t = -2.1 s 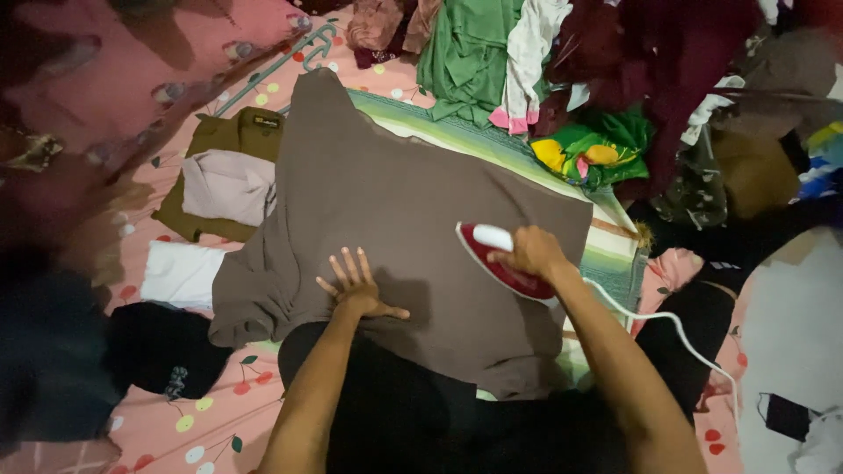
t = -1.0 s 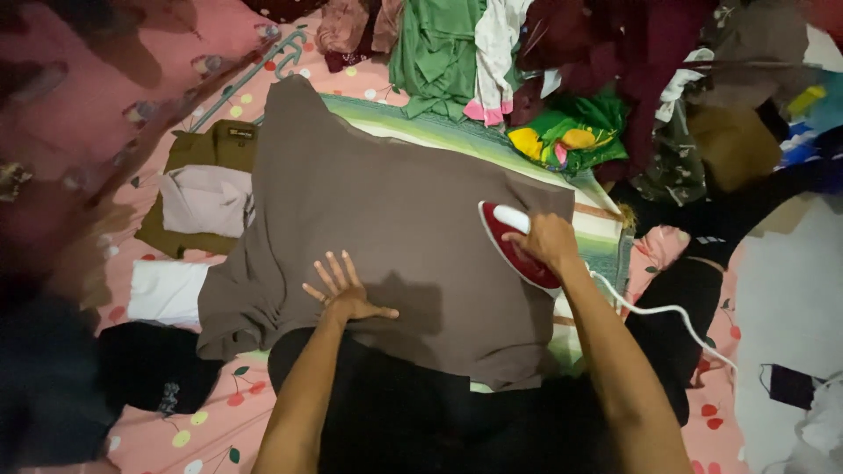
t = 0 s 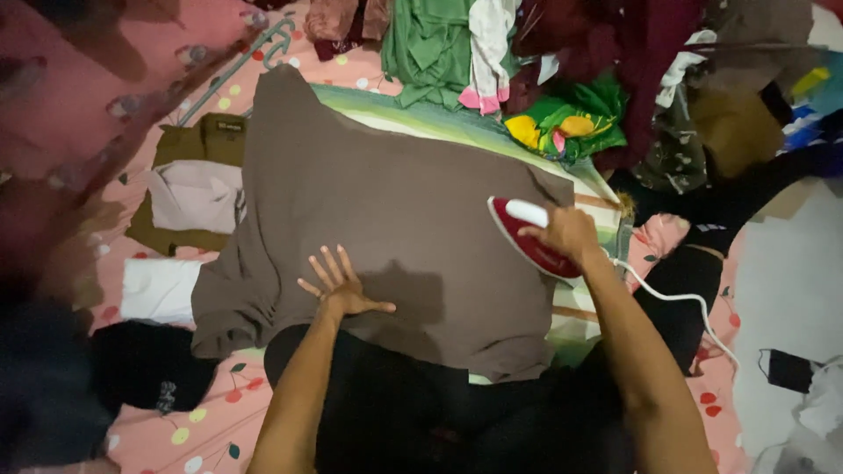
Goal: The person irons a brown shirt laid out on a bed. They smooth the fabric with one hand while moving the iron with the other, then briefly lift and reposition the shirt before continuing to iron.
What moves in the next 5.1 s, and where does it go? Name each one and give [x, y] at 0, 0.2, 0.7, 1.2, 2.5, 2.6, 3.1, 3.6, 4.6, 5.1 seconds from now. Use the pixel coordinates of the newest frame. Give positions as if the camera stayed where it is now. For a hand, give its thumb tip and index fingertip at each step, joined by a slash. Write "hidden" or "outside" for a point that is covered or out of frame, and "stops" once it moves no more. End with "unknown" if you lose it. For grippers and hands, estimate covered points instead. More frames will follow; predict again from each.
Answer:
red and white iron: [537, 237] [556, 221] [548, 233] [526, 272] [516, 284] stops
right hand: [519, 228]/[552, 222] [540, 203]/[576, 205] [530, 225]/[559, 217] [504, 277]/[543, 269] [504, 297]/[517, 276] [503, 296]/[517, 274] [504, 294]/[518, 274] [502, 293]/[518, 271] [498, 284]/[522, 267] [498, 284]/[526, 268]

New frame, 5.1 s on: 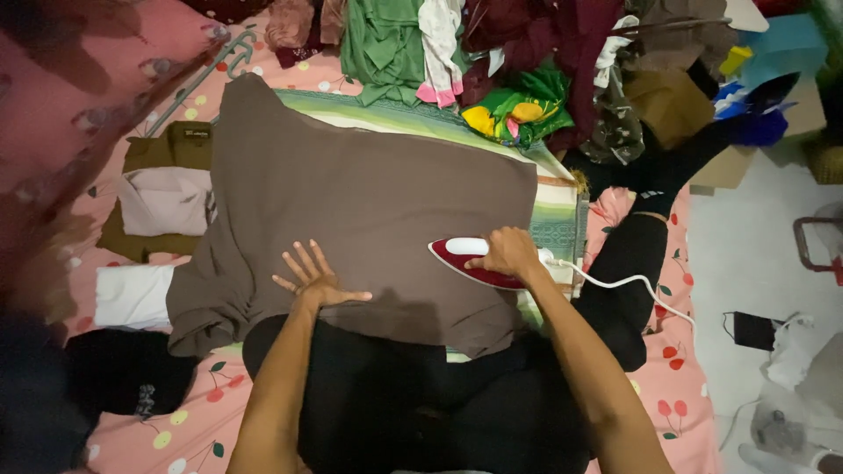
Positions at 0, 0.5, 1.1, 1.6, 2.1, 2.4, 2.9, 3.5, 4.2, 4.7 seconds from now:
red and white iron: [486, 259] [487, 259] [488, 260] [488, 259] [488, 258] [488, 258] [488, 259] [487, 259] [485, 261] [450, 265]
right hand: [469, 266]/[494, 250] [468, 264]/[491, 245] [465, 263]/[495, 248] [468, 262]/[495, 248] [469, 262]/[491, 246] [468, 262]/[492, 247] [467, 263]/[494, 249] [467, 262]/[493, 247] [469, 267]/[493, 250] [434, 271]/[456, 254]

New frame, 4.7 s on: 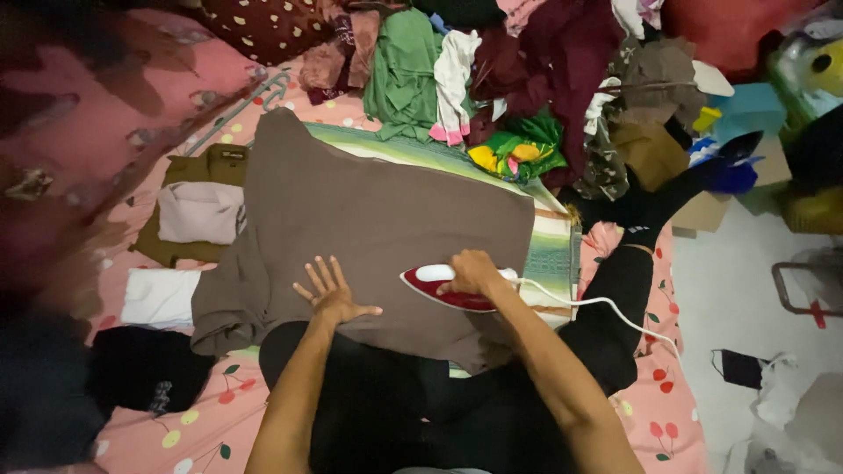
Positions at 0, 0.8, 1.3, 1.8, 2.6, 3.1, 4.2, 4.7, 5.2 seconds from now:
red and white iron: [454, 286] [442, 288] [445, 286] [446, 283] [430, 269] [433, 273] [432, 283] stops
right hand: [440, 290]/[460, 276] [426, 294]/[449, 278] [427, 286]/[450, 276] [428, 283]/[453, 272] [410, 266]/[436, 259] [416, 275]/[440, 262] [418, 287]/[439, 273] stops

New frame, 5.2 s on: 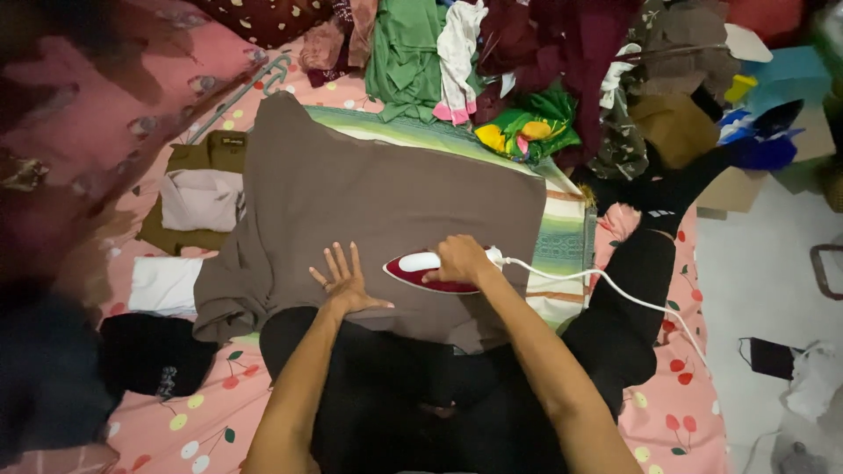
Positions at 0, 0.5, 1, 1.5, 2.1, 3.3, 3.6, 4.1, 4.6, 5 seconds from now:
right hand: [424, 276]/[444, 259] [424, 268]/[445, 255] [424, 269]/[446, 255] [425, 265]/[446, 251] [426, 265]/[447, 253] [425, 275]/[444, 260] [425, 272]/[443, 257] [426, 258]/[447, 248] stops

